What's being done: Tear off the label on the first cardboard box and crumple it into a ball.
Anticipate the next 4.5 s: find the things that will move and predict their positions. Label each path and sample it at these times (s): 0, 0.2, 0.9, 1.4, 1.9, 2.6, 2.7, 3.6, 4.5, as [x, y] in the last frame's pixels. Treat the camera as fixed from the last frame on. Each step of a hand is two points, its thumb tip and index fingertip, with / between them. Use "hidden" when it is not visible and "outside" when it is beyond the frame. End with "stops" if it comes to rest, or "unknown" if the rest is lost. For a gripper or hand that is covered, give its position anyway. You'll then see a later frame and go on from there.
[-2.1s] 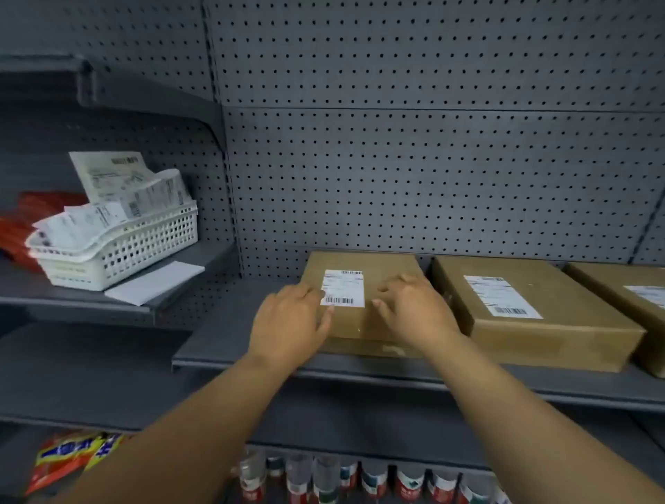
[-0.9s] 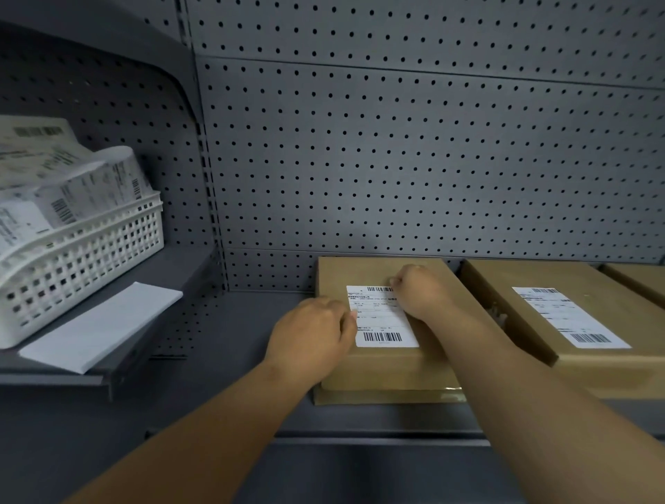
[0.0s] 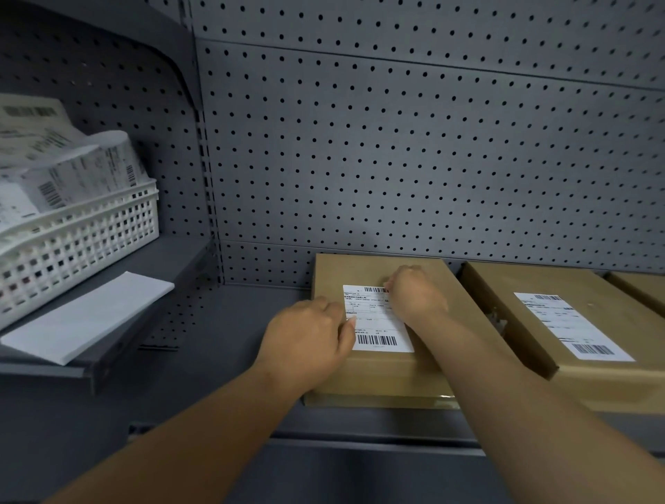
white barcode shipping label: [377, 319] [377, 319] [378, 318] [381, 306] [375, 317] [375, 327] [401, 273] [374, 254] [327, 256]
left hand: [349, 313]/[337, 318] [350, 313]/[339, 316] [346, 310]/[336, 320] [345, 311]/[332, 325] [338, 308]/[334, 321] [336, 311]/[334, 323] [336, 313]/[335, 323] [394, 244]/[363, 185] [339, 248]/[322, 243]
right hand: [396, 279]/[397, 279] [390, 277]/[393, 284] [380, 277]/[383, 285] [392, 264]/[395, 273] [366, 281]/[359, 262] [349, 288]/[353, 290] [431, 242]/[424, 238] [388, 223]/[371, 240] [401, 265]/[395, 275]

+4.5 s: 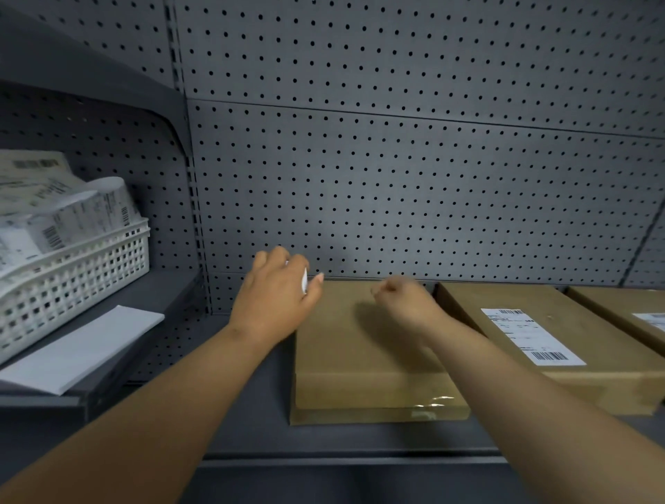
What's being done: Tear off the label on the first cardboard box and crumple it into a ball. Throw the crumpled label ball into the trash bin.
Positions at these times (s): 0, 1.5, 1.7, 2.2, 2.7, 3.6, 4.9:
white barcode shipping label: [304, 282] [280, 292] [275, 290] [275, 295] [282, 310] [301, 320] outside
left hand: [318, 274]/[302, 271] [278, 281]/[271, 299] [274, 277]/[267, 297] [275, 283]/[268, 299] [284, 294]/[275, 306] [303, 307]/[293, 317] outside
right hand: [375, 287]/[371, 297] [324, 295]/[330, 305] [321, 310]/[324, 314] [324, 317]/[324, 319] [349, 347]/[347, 348] [377, 352]/[376, 352] outside

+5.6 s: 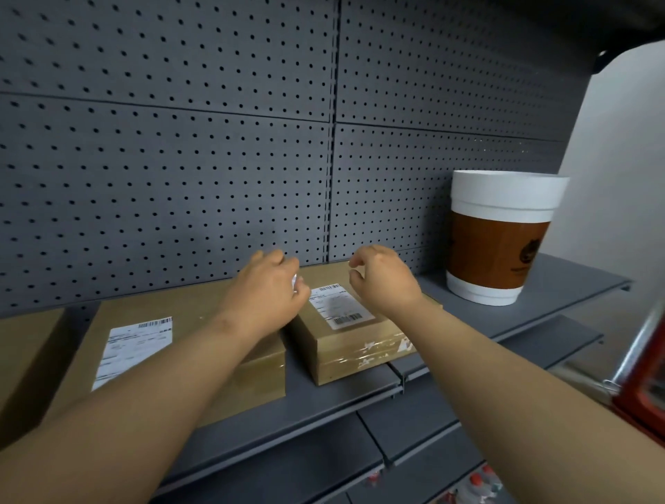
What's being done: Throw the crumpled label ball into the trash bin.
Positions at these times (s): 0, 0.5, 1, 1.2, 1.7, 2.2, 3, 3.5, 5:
white barcode shipping label: [295, 282] [399, 240] [501, 168] [518, 149] [500, 167] [495, 172] [493, 179] hidden hidden
left hand: [297, 272]/[289, 278] [404, 232]/[391, 237] [507, 161]/[492, 171] [537, 142]/[508, 153] [510, 145]/[509, 155] [506, 164]/[507, 155] [501, 169]/[495, 181] [513, 183]/[495, 170] [511, 153]/[495, 164]
right hand: [354, 266]/[352, 260] [436, 225]/[430, 225] [535, 163]/[526, 163] [542, 154]/[534, 154] [548, 147]/[530, 149] [533, 160]/[513, 164] [531, 162]/[511, 168] [531, 164]/[511, 169] [544, 153]/[529, 159]

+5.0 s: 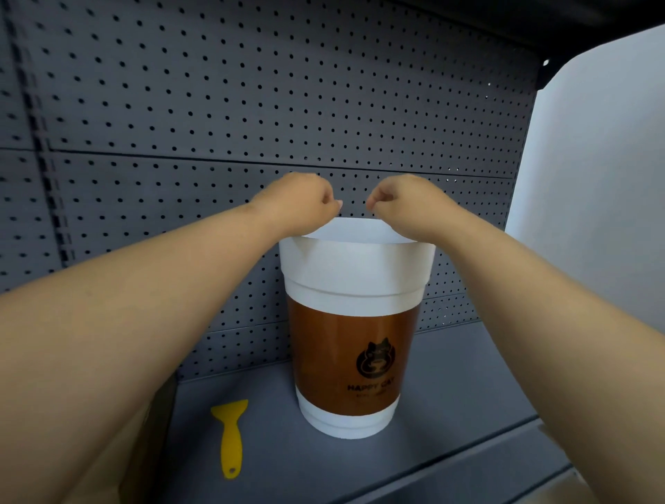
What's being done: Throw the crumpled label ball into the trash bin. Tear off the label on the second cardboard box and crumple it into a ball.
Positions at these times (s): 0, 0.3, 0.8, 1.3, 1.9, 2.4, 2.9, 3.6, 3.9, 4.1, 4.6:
left hand: [338, 197]/[318, 214] [270, 202]/[252, 221] outside outside outside outside outside outside outside outside outside
right hand: [380, 198]/[370, 207] [307, 194]/[300, 198] [84, 305]/[88, 310] outside outside outside outside outside outside outside outside

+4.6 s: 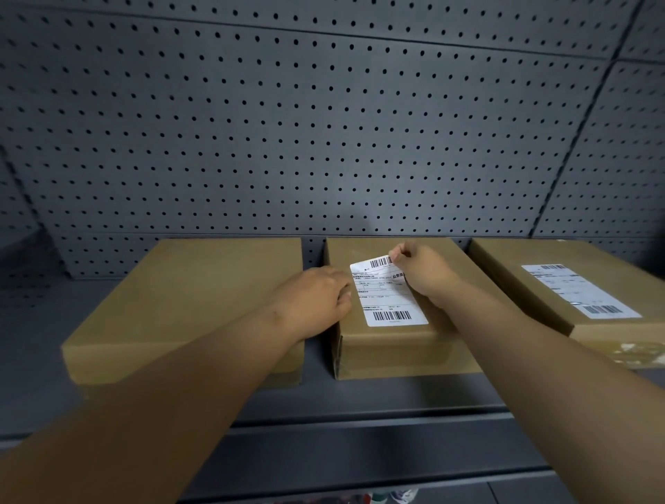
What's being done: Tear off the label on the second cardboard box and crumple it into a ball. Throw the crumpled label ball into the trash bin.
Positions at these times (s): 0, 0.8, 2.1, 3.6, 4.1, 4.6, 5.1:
white barcode shipping label: [387, 292] [398, 256] [351, 240] hidden hidden hidden hidden
left hand: [346, 290]/[343, 290] [344, 287]/[342, 285] [358, 208]/[332, 196] [328, 247]/[317, 245] [327, 246]/[320, 246] [330, 240]/[324, 246] [335, 243]/[330, 245]
right hand: [390, 249]/[388, 260] [407, 224]/[403, 231] [374, 270]/[376, 267] [341, 271]/[340, 272] [339, 308]/[344, 310] [368, 324]/[368, 325] [384, 316]/[383, 316]

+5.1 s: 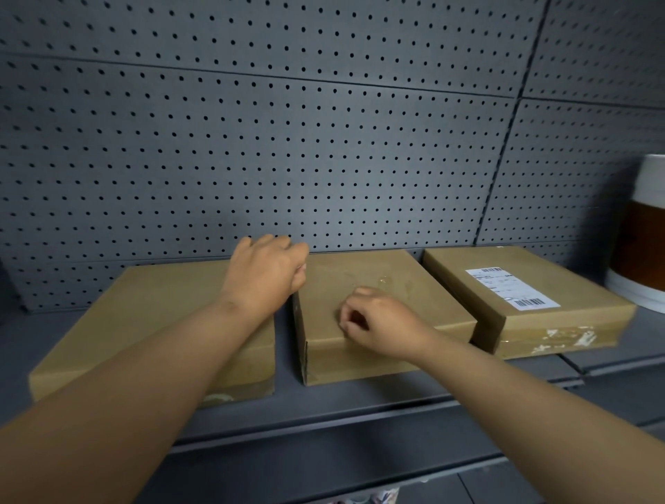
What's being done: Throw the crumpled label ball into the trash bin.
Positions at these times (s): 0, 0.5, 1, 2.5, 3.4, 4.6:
left hand: [296, 259]/[292, 261] [316, 245]/[311, 249] [451, 229]/[441, 233] outside outside outside
right hand: [345, 323]/[345, 323] [364, 323]/[364, 324] [514, 243]/[510, 247] outside outside outside

